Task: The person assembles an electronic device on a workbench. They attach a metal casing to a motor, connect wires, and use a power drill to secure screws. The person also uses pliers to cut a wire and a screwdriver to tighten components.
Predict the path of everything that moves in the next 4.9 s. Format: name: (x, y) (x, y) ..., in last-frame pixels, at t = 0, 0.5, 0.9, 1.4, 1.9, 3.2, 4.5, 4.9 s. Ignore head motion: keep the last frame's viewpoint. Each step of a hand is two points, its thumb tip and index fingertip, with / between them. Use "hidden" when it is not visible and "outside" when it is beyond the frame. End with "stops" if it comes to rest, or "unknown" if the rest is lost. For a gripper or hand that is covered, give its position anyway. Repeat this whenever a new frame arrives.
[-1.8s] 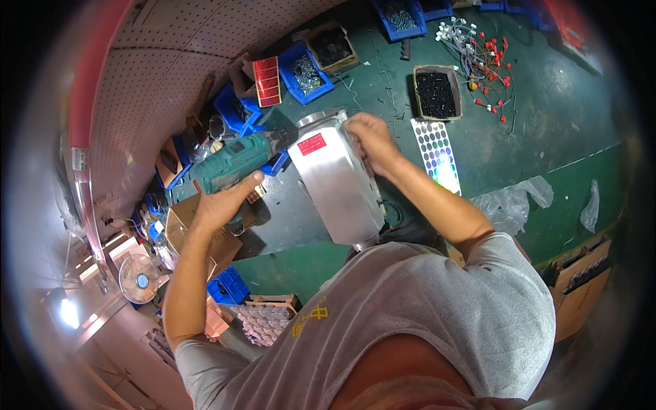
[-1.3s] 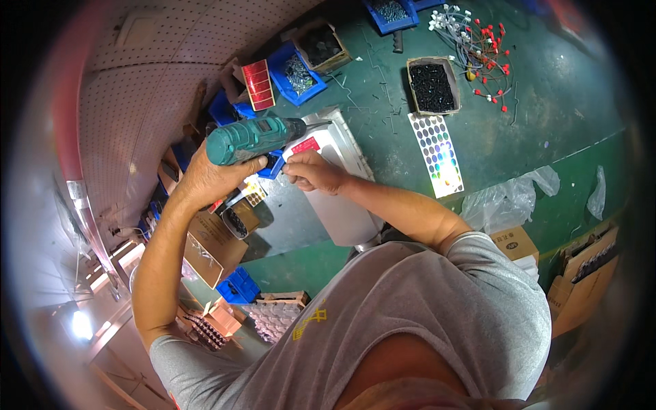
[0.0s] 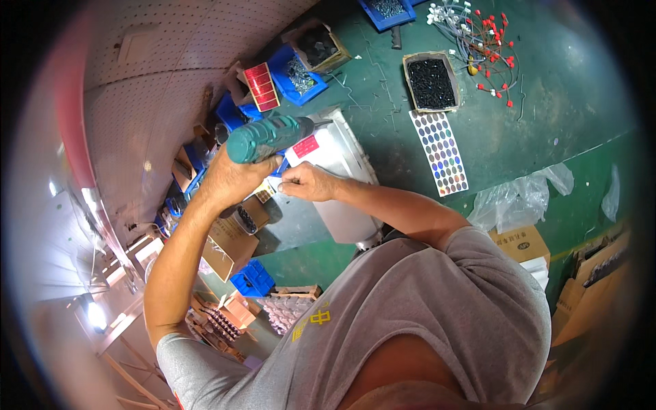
teal cordless drill: (265, 137) (227, 210) (269, 272) (274, 279) (266, 278) (302, 269) (303, 314) (269, 280)
small black screw: hidden hidden (378, 244) (350, 248) (346, 255) hidden hidden hidden
left hand: (279, 160)/(281, 139) (251, 226)/(243, 207) (282, 283)/(280, 270) (287, 292)/(287, 283) (279, 291)/(281, 281) (298, 282)/(295, 268) (295, 314)/(291, 301) (271, 293)/(267, 280)
right hand: (282, 190)/(294, 191) (294, 163)/(293, 161) (384, 240)/(382, 237) (353, 248)/(350, 245) (349, 254)/(347, 252) (369, 231)/(370, 225) (382, 238)/(380, 232) (296, 230)/(297, 224)

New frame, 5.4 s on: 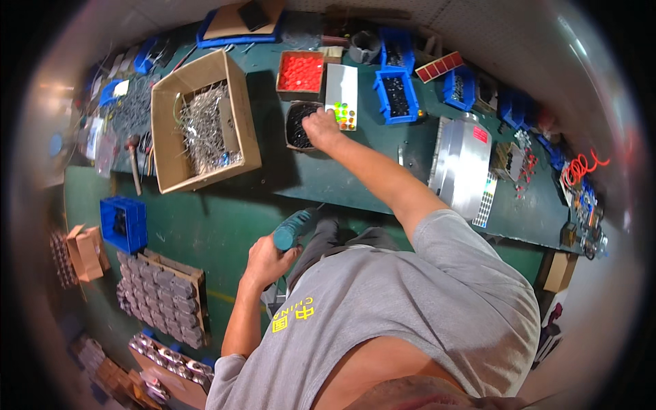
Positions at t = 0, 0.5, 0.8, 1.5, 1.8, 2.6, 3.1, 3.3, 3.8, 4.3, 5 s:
teal cordless drill: (293, 229) (293, 195) (361, 182) (443, 209) (487, 211) (497, 223) (503, 222) (512, 227) (382, 178) (267, 193) (310, 156)
small black screw: hidden hidden (441, 204) (468, 236) (479, 232) hidden hidden hidden hidden hidden hidden
left hand: (297, 250)/(289, 242) (301, 218)/(306, 201) (360, 209)/(361, 198) (438, 233)/(438, 220) (477, 231)/(480, 218) (492, 225)/(493, 217) (493, 230)/(495, 220) (495, 242)/(497, 229) (396, 200)/(394, 184) (289, 205)/(286, 192) (322, 180)/(324, 168)
right hand: (313, 129)/(312, 129) (370, 155)/(367, 152) (446, 207)/(444, 203) (472, 241)/(470, 235) (461, 228)/(463, 219) (447, 224)/(444, 222) (440, 222)/(442, 226) (441, 224)/(444, 229) (400, 187)/(401, 184) (302, 139)/(302, 138) (424, 138)/(421, 133)

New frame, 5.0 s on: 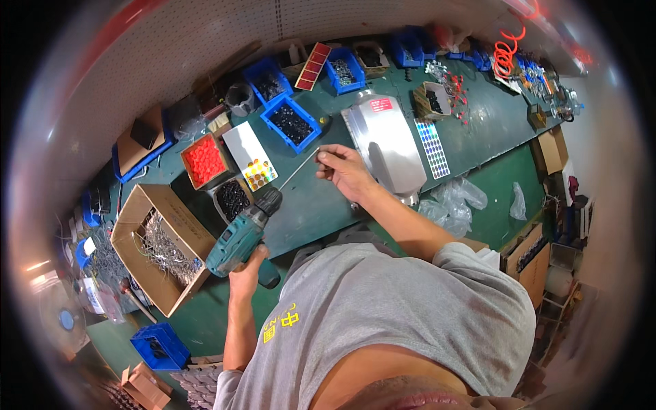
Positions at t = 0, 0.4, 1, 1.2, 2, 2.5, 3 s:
teal cordless drill: (242, 237) (273, 212) (272, 180) (273, 153) (320, 88) (368, 68) (358, 69)
small black screw: (319, 149) (366, 139) (362, 122) (360, 98) hidden hidden hidden
left hand: (263, 249)/(259, 237) (296, 225)/(291, 212) (297, 194)/(293, 184) (297, 165)/(294, 160) (324, 108)/(314, 95) (352, 86)/(346, 76) (346, 92)/(340, 80)
right hand: (321, 155)/(317, 151) (370, 140)/(364, 136) (368, 121)/(359, 118) (362, 94)/(355, 88) (360, 92)/(362, 98) stops

